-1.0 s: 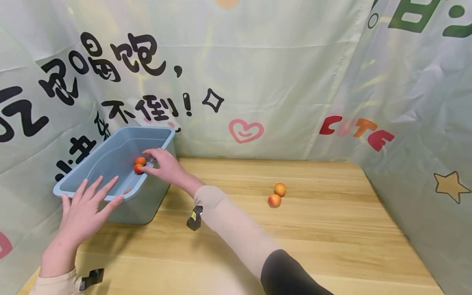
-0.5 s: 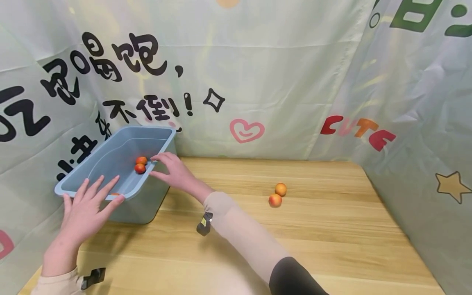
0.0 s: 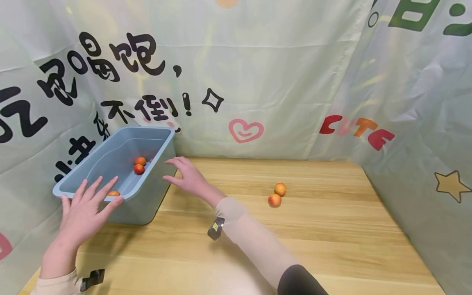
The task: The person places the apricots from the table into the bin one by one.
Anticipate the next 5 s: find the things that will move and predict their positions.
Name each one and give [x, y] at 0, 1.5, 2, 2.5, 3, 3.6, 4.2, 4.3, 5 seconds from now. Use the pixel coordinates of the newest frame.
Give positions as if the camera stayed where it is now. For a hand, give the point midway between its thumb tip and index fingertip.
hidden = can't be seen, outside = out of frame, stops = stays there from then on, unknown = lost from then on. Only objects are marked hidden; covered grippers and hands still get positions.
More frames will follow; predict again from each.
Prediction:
red-orange apricot: [274, 201] [274, 201] [274, 201] [274, 201] [274, 201] [274, 201] [273, 202] [270, 202] [258, 194]
right hand: [167, 171] [221, 180] [238, 188] [255, 195] [271, 200] [275, 202] [274, 203] [273, 202] [260, 196]

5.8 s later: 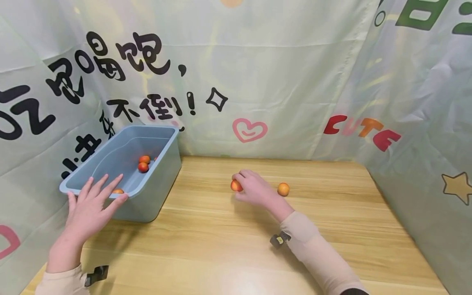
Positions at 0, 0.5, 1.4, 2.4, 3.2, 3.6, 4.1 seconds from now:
red-orange apricot: [237, 185] [219, 183] [189, 171] [158, 160] [146, 160] hidden hidden
right hand: [239, 187] [221, 185] [190, 173] [158, 161] [145, 160] [147, 162] [155, 167]

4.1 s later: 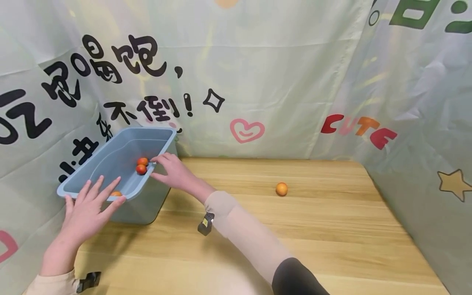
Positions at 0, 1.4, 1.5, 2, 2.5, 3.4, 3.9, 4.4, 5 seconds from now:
yellow-orange apricot: [282, 189] [282, 189] [282, 189] [282, 189] [282, 189] [281, 188] [281, 188] [270, 183] [244, 189]
right hand: [153, 169] [219, 182] [223, 182] [246, 180] [261, 179] [281, 187] [281, 188] [269, 184] [243, 190]

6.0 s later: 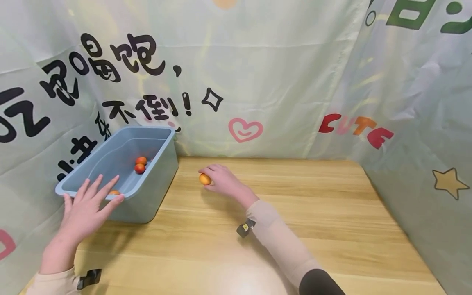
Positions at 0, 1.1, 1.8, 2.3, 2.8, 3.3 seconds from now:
yellow-orange apricot: [206, 179] [159, 161] [147, 157] [147, 157] hidden hidden
right hand: [205, 180] [156, 163] [142, 158] [143, 159] [144, 159] [148, 162]

